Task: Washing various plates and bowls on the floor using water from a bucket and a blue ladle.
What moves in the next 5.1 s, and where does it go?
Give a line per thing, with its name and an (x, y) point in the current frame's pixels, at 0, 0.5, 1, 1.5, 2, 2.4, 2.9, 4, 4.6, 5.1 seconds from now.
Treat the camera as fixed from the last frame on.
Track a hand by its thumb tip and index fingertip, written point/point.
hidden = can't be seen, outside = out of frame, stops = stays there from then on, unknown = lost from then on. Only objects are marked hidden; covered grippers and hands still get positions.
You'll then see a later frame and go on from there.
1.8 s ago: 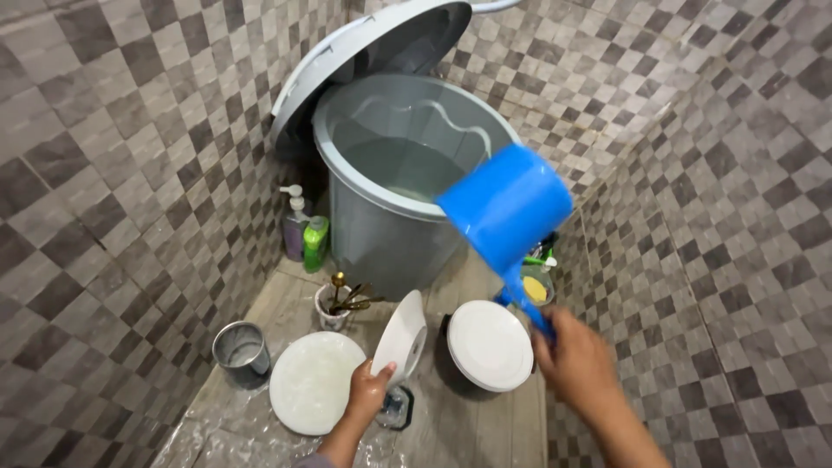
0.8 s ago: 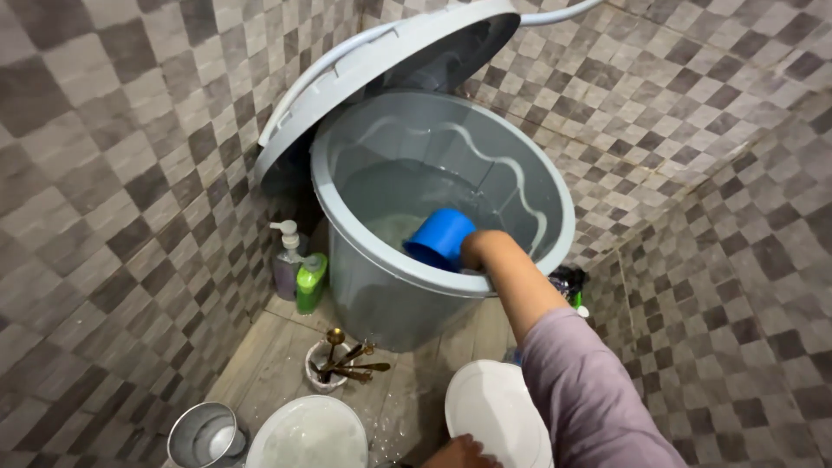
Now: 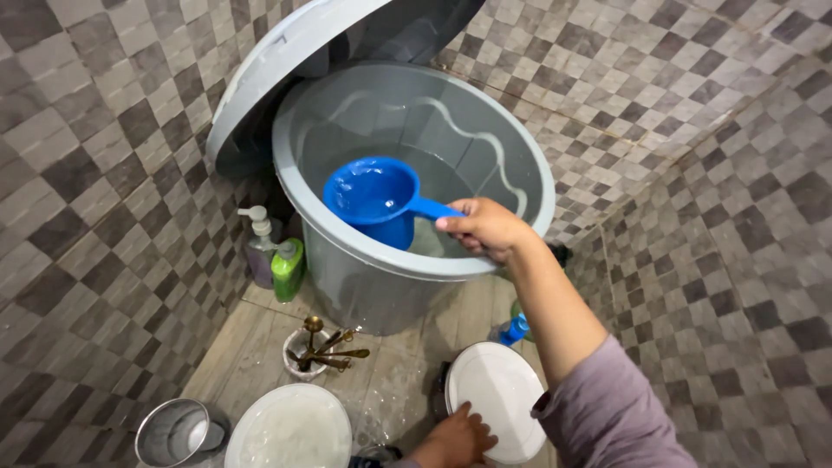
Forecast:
blue plastic ladle: (373, 202) (466, 190) (457, 417) outside (425, 459) (431, 449) (445, 461) (451, 465) outside outside
white deep plate: (497, 400) (511, 426) stops
white deep plate: (289, 436) (289, 436) (289, 436) (295, 444) (299, 460) (352, 449) outside outside outside outside
left hand: (484, 463)/(491, 441) outside/(334, 430) outside/(311, 446) outside/(316, 462) outside/(323, 467) (344, 424)/(340, 413) (379, 410)/(373, 415) (389, 453)/(396, 446) outside outside
right hand: (439, 225)/(450, 226) (562, 269)/(565, 272) outside outside outside outside outside outside outside outside

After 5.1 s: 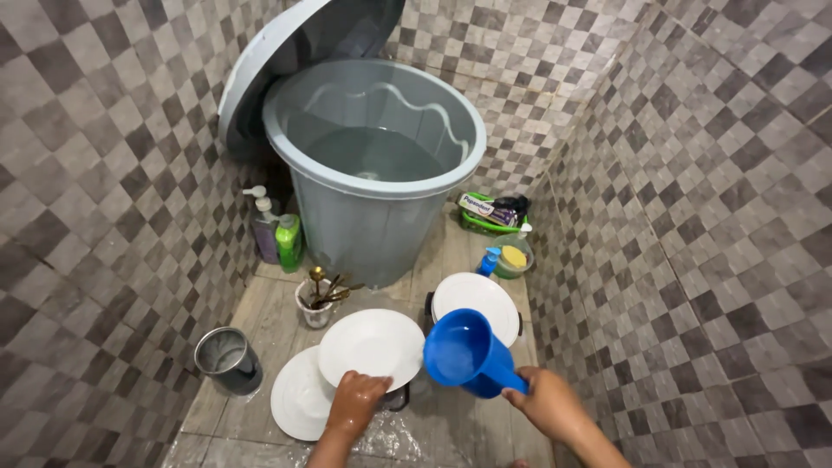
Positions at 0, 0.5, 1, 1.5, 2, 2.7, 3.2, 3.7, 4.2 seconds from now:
blue plastic ladle: (467, 352) (461, 325) (533, 273) (557, 269) (539, 275) (496, 293) (434, 335) (431, 345) (426, 343)
white deep plate: (372, 348) (387, 342) (483, 282) (518, 287) (497, 282) (483, 307) stops
white deep plate: (309, 394) (309, 394) (309, 394) (309, 394) (309, 394) (309, 394) (309, 394) (360, 349) (370, 375)
left hand: (378, 391)/(390, 380) (355, 345)/(350, 337) (429, 321)/(440, 307) (479, 349)/(490, 343) (468, 348)/(479, 340) (448, 371)/(443, 339) (331, 422)/(335, 397) (355, 370)/(351, 355) (377, 358)/(376, 351)
right hand: (506, 394)/(513, 386) (516, 370)/(522, 379) (583, 348)/(577, 337) (612, 344)/(600, 335) (597, 351)/(585, 338) (555, 358)/(546, 346) (493, 382)/(491, 383) (483, 394)/(483, 390) (467, 401)/(472, 379)

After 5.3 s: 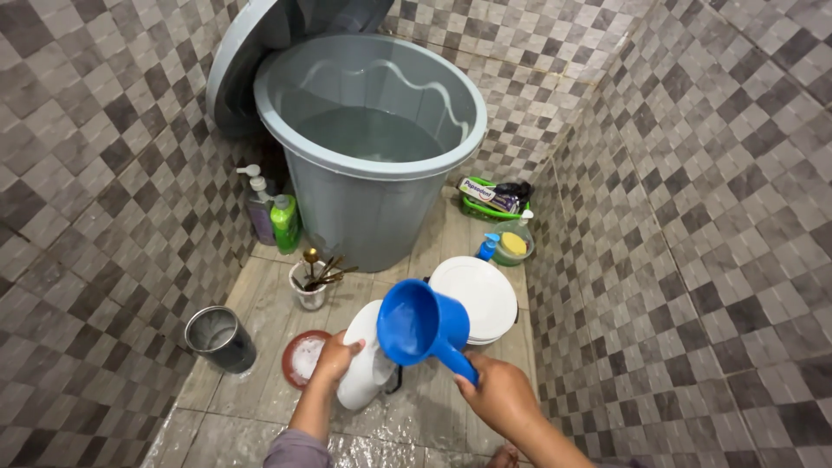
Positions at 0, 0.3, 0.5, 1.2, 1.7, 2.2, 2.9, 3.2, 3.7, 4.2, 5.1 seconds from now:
blue plastic ladle: (421, 322) (424, 316) (422, 316) (435, 322) (448, 322) (425, 323) (425, 310) (446, 304) (428, 298) (442, 291) (436, 285)
white deep plate: (367, 355) (368, 354) (377, 342) (372, 341) (363, 336) (379, 338) (380, 355) (384, 349) stops
left hand: (364, 342)/(367, 336) (372, 341)/(370, 336) (383, 342)/(383, 333) (390, 376)/(397, 368) (372, 373)/(387, 360) (372, 354)/(381, 332) (379, 345)/(379, 336) (369, 344)/(371, 335) (372, 345)/(374, 334) (364, 344)/(367, 336) (378, 343)/(379, 334)
right hand: (457, 380)/(462, 352) (458, 377)/(464, 352) (463, 373)/(469, 350) (466, 376)/(470, 353) (477, 374)/(486, 359) (463, 382)/(470, 365) (466, 374)/(471, 348) (479, 364)/(486, 344) (466, 369)/(472, 341) stops

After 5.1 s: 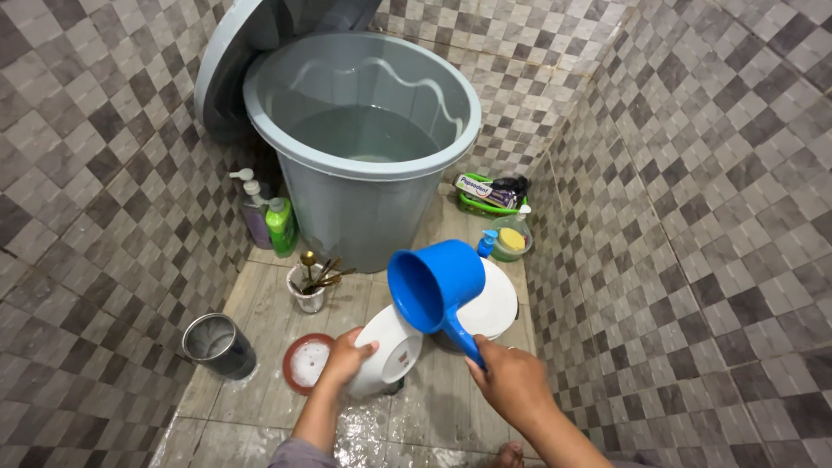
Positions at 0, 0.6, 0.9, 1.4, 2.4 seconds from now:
blue plastic ladle: (434, 285) (442, 279) (452, 245) (515, 221) (586, 218)
white deep plate: (386, 351) (375, 346) (383, 322) (409, 302) (469, 294)
left hand: (378, 344)/(379, 335) (357, 337)/(359, 328) (368, 321)/(366, 308) (409, 341)/(426, 319) (471, 335)/(480, 327)
right hand: (468, 362)/(474, 334) (479, 360)/(477, 338) (490, 349)/(493, 332) (530, 340)/(542, 334) (595, 323)/(590, 321)

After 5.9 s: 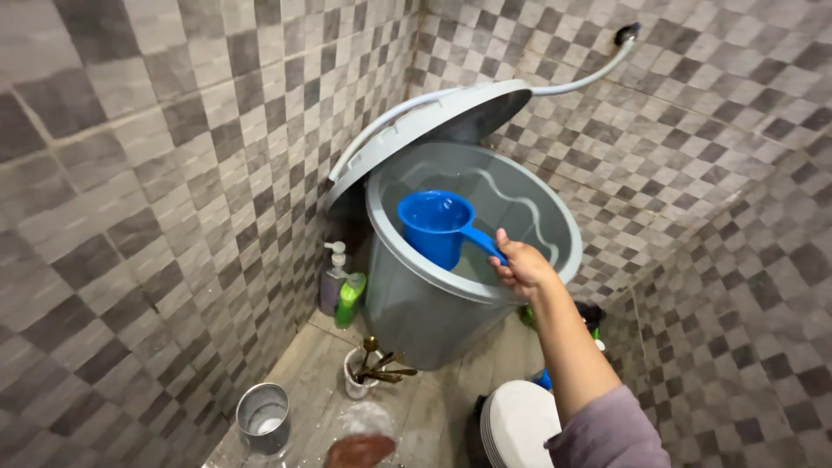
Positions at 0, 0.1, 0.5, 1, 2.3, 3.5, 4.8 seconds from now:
blue plastic ladle: (435, 227) (450, 224) (514, 262) (469, 404) (449, 414) (440, 426) (501, 412)
small reddish-brown saucer: hidden (369, 441) (388, 447) (391, 425) (388, 409) (383, 394) (411, 426)
right hand: (502, 230)/(500, 262) (519, 231)/(512, 264) (616, 313)/(599, 348) outside outside outside outside/(550, 463)

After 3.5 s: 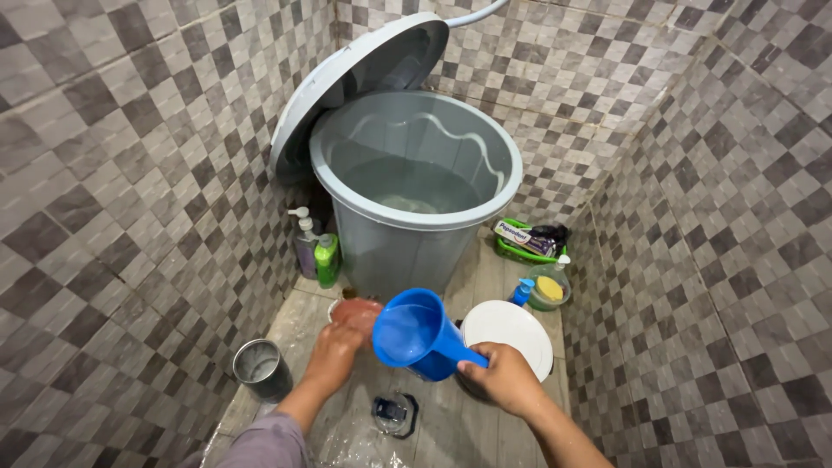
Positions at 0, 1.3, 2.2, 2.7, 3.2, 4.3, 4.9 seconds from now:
blue plastic ladle: (416, 334) (469, 311) (482, 296) (463, 310) (419, 332) (411, 362) (421, 352)
small reddish-brown saucer: (358, 317) (403, 350) (502, 353) (503, 338) stops
dark steel tumbler: (263, 369) (263, 369) (263, 369) (263, 369) (257, 370) (356, 378) (351, 362)
left hand: (354, 343)/(359, 343) (391, 357)/(386, 357) (484, 356)/(485, 342) (381, 358)/(375, 341) (268, 382)/(268, 372) (372, 390)/(376, 390) (328, 354)/(326, 355)
right hand: (463, 366)/(467, 362) (528, 348)/(520, 345) (545, 341)/(533, 338) (527, 347)/(517, 348) (484, 358)/(482, 363) (442, 407)/(454, 386) (465, 389)/(474, 378)

